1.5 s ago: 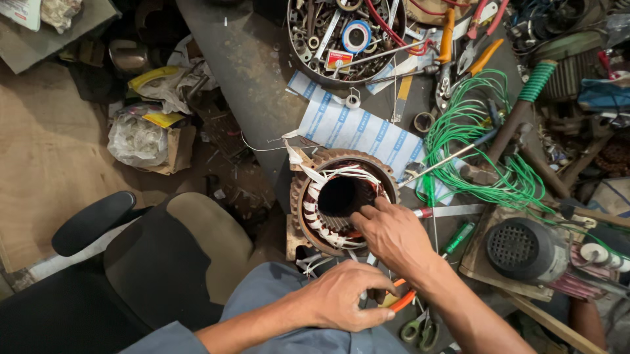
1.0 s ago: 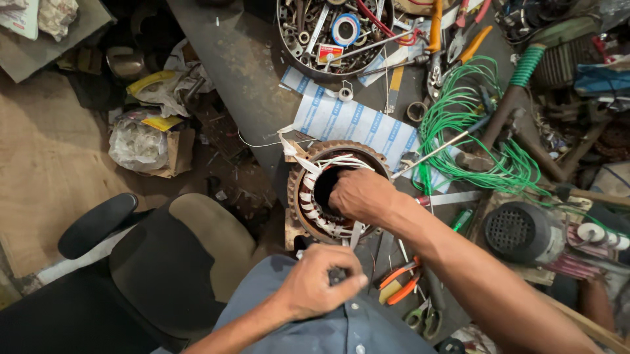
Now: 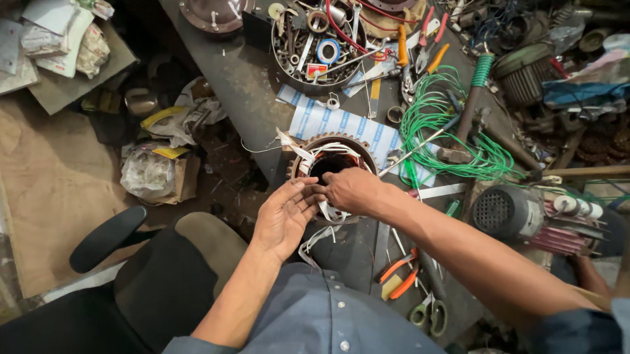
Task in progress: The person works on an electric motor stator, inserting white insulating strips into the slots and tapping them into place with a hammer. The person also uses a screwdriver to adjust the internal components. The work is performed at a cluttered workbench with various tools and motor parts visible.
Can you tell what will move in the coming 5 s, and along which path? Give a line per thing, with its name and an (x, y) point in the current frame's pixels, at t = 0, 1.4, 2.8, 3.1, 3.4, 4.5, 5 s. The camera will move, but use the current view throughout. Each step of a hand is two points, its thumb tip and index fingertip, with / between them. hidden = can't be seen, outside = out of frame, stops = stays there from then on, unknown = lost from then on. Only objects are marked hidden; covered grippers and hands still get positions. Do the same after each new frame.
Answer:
white insulating tape strip: (326, 210) (328, 205) (329, 201) (329, 201) (328, 200) (336, 184) (352, 183)
left hand: (297, 185)/(313, 181) (294, 172)/(311, 169) (295, 171)/(312, 168) (296, 172)/(314, 168) (298, 174)/(315, 170) (330, 202)/(328, 162) (327, 195)/(340, 158)
right hand: (335, 195)/(338, 190) (337, 199)/(334, 187) (341, 196)/(336, 184) (341, 191)/(335, 185) (338, 190)/(331, 185) (340, 189)/(346, 181) (419, 216)/(425, 205)

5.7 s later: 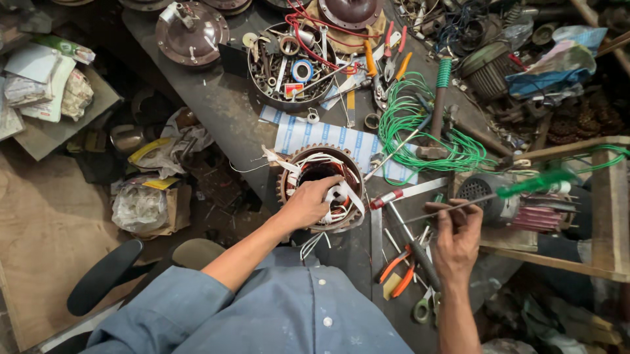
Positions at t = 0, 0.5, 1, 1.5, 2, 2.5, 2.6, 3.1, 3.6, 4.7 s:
long green-handled screwdriver: (492, 196) (449, 225) (396, 222) (371, 158) (448, 213) (432, 219) (411, 225) (266, 268) (265, 270) (392, 197)
left hand: (324, 202)/(342, 174) (323, 202)/(340, 176) (325, 203)/(341, 175) (326, 203)/(339, 175) (332, 202)/(343, 176) (325, 197)/(329, 169) (326, 195)/(330, 168) (328, 193)/(333, 171) (327, 194)/(333, 170) (329, 205)/(330, 177)
right hand: (443, 212)/(453, 204) (395, 225)/(408, 218) (361, 226)/(363, 218) (351, 191)/(357, 183) (393, 220)/(403, 216) (384, 223)/(391, 219) (372, 227)/(370, 222) (297, 260)/(289, 253) (299, 260)/(278, 252) (361, 213)/(357, 211)

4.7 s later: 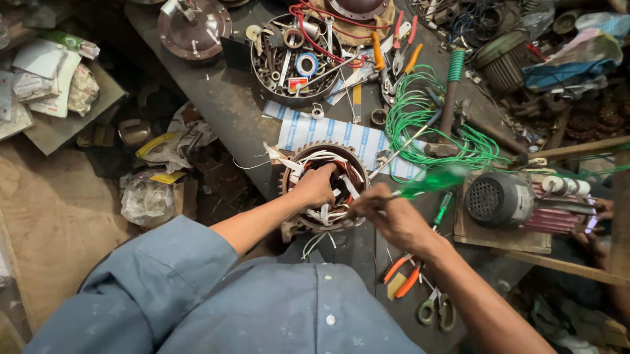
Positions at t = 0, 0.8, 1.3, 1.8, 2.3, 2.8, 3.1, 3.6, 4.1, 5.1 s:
long green-handled screwdriver: (396, 194) (253, 273) (257, 263) (441, 216) (525, 207) (463, 237) (450, 226) (396, 252) (249, 271) (391, 202)
right hand: (364, 210)/(360, 208) (294, 254)/(279, 249) (291, 251)/(277, 243) (385, 214)/(386, 206) (473, 199)/(476, 187) (399, 226)/(407, 218) (389, 223)/(394, 214) (353, 235)/(351, 229) (294, 257)/(279, 250) (357, 215)/(346, 209)

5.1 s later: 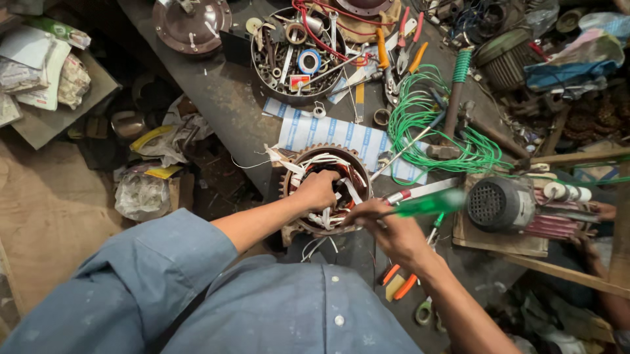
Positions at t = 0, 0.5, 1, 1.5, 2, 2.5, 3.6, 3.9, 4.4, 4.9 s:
long green-handled screwdriver: (396, 210) (358, 144) (442, 194) (514, 204) (506, 246) (487, 232) (394, 199) (463, 249) (393, 196) (417, 203)
left hand: (333, 200)/(338, 176) (342, 194)/(339, 184) (332, 203)/(336, 174) (330, 190)/(338, 170) (329, 192)/(333, 171) (329, 189)/(331, 165) (327, 190)/(332, 174) stops
right hand: (361, 223)/(349, 217) (341, 178)/(341, 172) (385, 203)/(380, 198) (444, 206)/(441, 198) (446, 234)/(447, 223) (428, 223)/(430, 212) (362, 212)/(358, 207) (399, 227)/(394, 223) (359, 208)/(351, 205) (368, 212)/(361, 209)

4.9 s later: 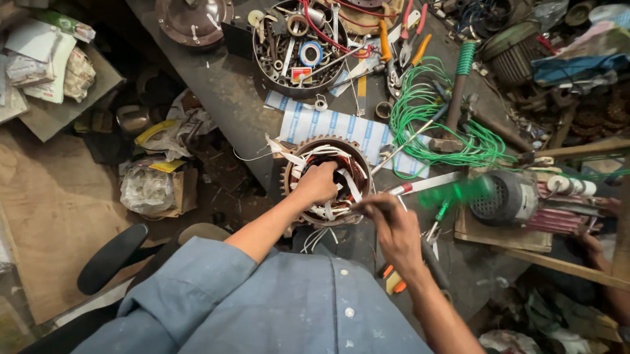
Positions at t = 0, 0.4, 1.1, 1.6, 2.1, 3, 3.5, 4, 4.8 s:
long green-handled screwdriver: (418, 199) (406, 197) (496, 229) (442, 207) (389, 228) (242, 266) (466, 174) (428, 226) (234, 263)
white insulating tape strip: (351, 186) (351, 183) (352, 192) (350, 191) (350, 192) (349, 201) (353, 195) (352, 194) (349, 201)
right hand: (369, 207)/(361, 203) (365, 203)/(360, 198) (427, 219)/(424, 209) (383, 209)/(380, 203) (355, 224)/(345, 216) (281, 258)/(267, 249) (421, 201)/(418, 190) (386, 224)/(393, 218) (297, 252)/(255, 250)

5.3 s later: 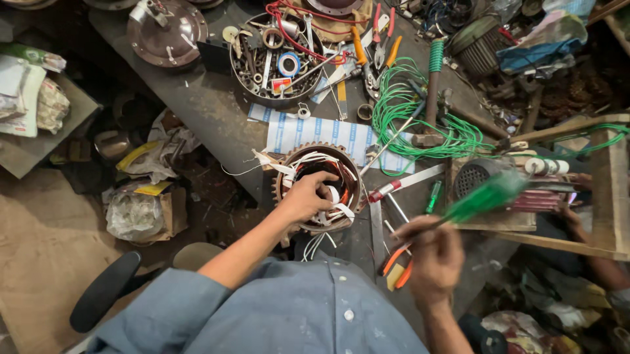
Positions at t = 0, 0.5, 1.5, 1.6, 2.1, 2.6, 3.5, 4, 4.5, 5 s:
long green-handled screwdriver: (445, 219) (389, 254) stops
white insulating tape strip: (341, 206) (347, 204) (346, 203) (347, 203) (334, 189) (329, 191) (325, 187) (336, 201) (345, 222) (376, 236)
left hand: (330, 207)/(336, 181) (348, 201)/(359, 179) (340, 240)/(334, 199) (339, 235)/(333, 199) (338, 232)/(321, 195) (330, 219)/(310, 184) (337, 227)/(320, 195) (336, 228)/(312, 193) (335, 226)/(303, 193) (335, 225)/(303, 191)
right hand: (426, 231)/(417, 226) (404, 218)/(404, 205) (351, 211)/(350, 210) (352, 211)/(353, 210) (336, 197)/(341, 193) (329, 195)/(333, 187) (325, 187)/(328, 177) (359, 211)/(352, 204) (355, 216)/(355, 213) (411, 243)/(396, 247)

